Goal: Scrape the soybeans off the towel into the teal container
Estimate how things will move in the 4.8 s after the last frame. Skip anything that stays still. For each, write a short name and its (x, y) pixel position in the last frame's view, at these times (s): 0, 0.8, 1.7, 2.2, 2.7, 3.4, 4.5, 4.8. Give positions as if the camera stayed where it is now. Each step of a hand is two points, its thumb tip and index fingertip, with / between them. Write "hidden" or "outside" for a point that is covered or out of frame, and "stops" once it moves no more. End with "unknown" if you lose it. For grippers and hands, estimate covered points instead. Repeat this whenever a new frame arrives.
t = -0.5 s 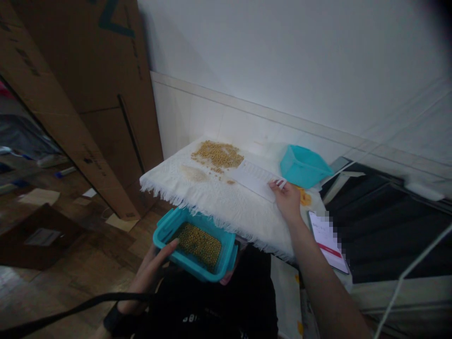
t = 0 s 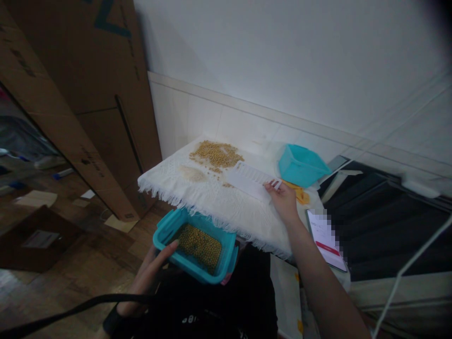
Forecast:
white slotted plastic scraper: (251, 180) (254, 184) (251, 186) (252, 192) (251, 196) (244, 202) (239, 178) (239, 181)
small bunch of soybeans: (227, 185) (226, 186) (225, 191) (225, 195) (222, 196) (218, 202) hidden hidden
few stray soybeans: (217, 174) (217, 174) (217, 174) (217, 174) (217, 174) (217, 174) (218, 182) (218, 186)
right hand: (265, 184)/(265, 187) (266, 186)/(267, 189) (263, 188)/(264, 192) (265, 194)/(265, 197) (265, 199)/(263, 200) (257, 206)/(255, 208) (248, 180)/(250, 188) (247, 184)/(250, 191)

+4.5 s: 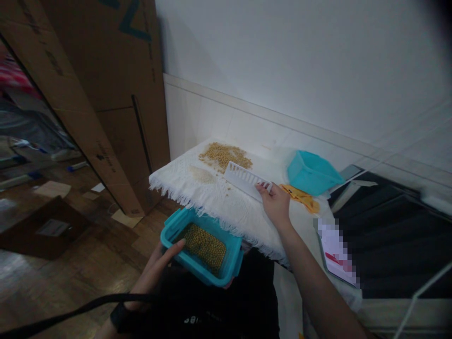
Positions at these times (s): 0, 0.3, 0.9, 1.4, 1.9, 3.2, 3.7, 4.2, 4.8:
white slotted plastic scraper: (248, 182) (248, 184) (246, 187) (243, 188) (242, 193) (252, 194) (237, 193) (235, 189) (240, 203)
few stray soybeans: (227, 185) (227, 188) (227, 192) (226, 194) (226, 196) (226, 196) (226, 199) (224, 205) hidden
right hand: (257, 184)/(258, 192) (257, 187)/(259, 195) (257, 192)/(256, 195) (255, 191)/(254, 195) (256, 191)/(255, 195) (260, 200)/(259, 208) (250, 196)/(248, 197) (249, 193)/(247, 194) (253, 205)/(250, 205)

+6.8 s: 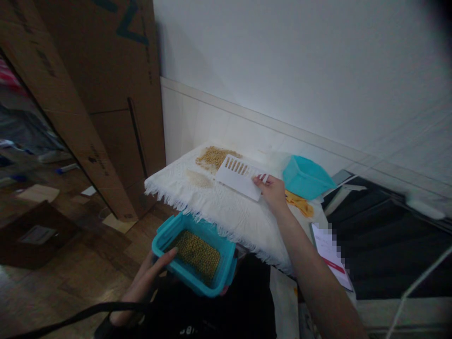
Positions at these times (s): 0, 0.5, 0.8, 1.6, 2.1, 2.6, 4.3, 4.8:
white slotted plastic scraper: (242, 177) (231, 179) (243, 183) (249, 170) (247, 171) (251, 176) (265, 191) (264, 193)
teal container with side latches: (194, 253) (192, 255) (193, 255) (194, 256) (193, 256) (195, 256) hidden (202, 260)
small bunch of soybeans: hidden hidden hidden (233, 176) (232, 178) (233, 185) (237, 195) (237, 196)
left hand: (174, 247)/(174, 233) (171, 273)/(171, 251) (170, 273)/(173, 251) (172, 260)/(172, 247) (172, 260)/(172, 246) (175, 268)/(173, 249) unknown
right hand: (252, 177)/(253, 181) (238, 180)/(237, 186) (251, 183)/(249, 188) (259, 170)/(260, 174) (257, 172)/(259, 174) (263, 177)/(264, 178) (277, 194)/(277, 193) (277, 196)/(276, 195)

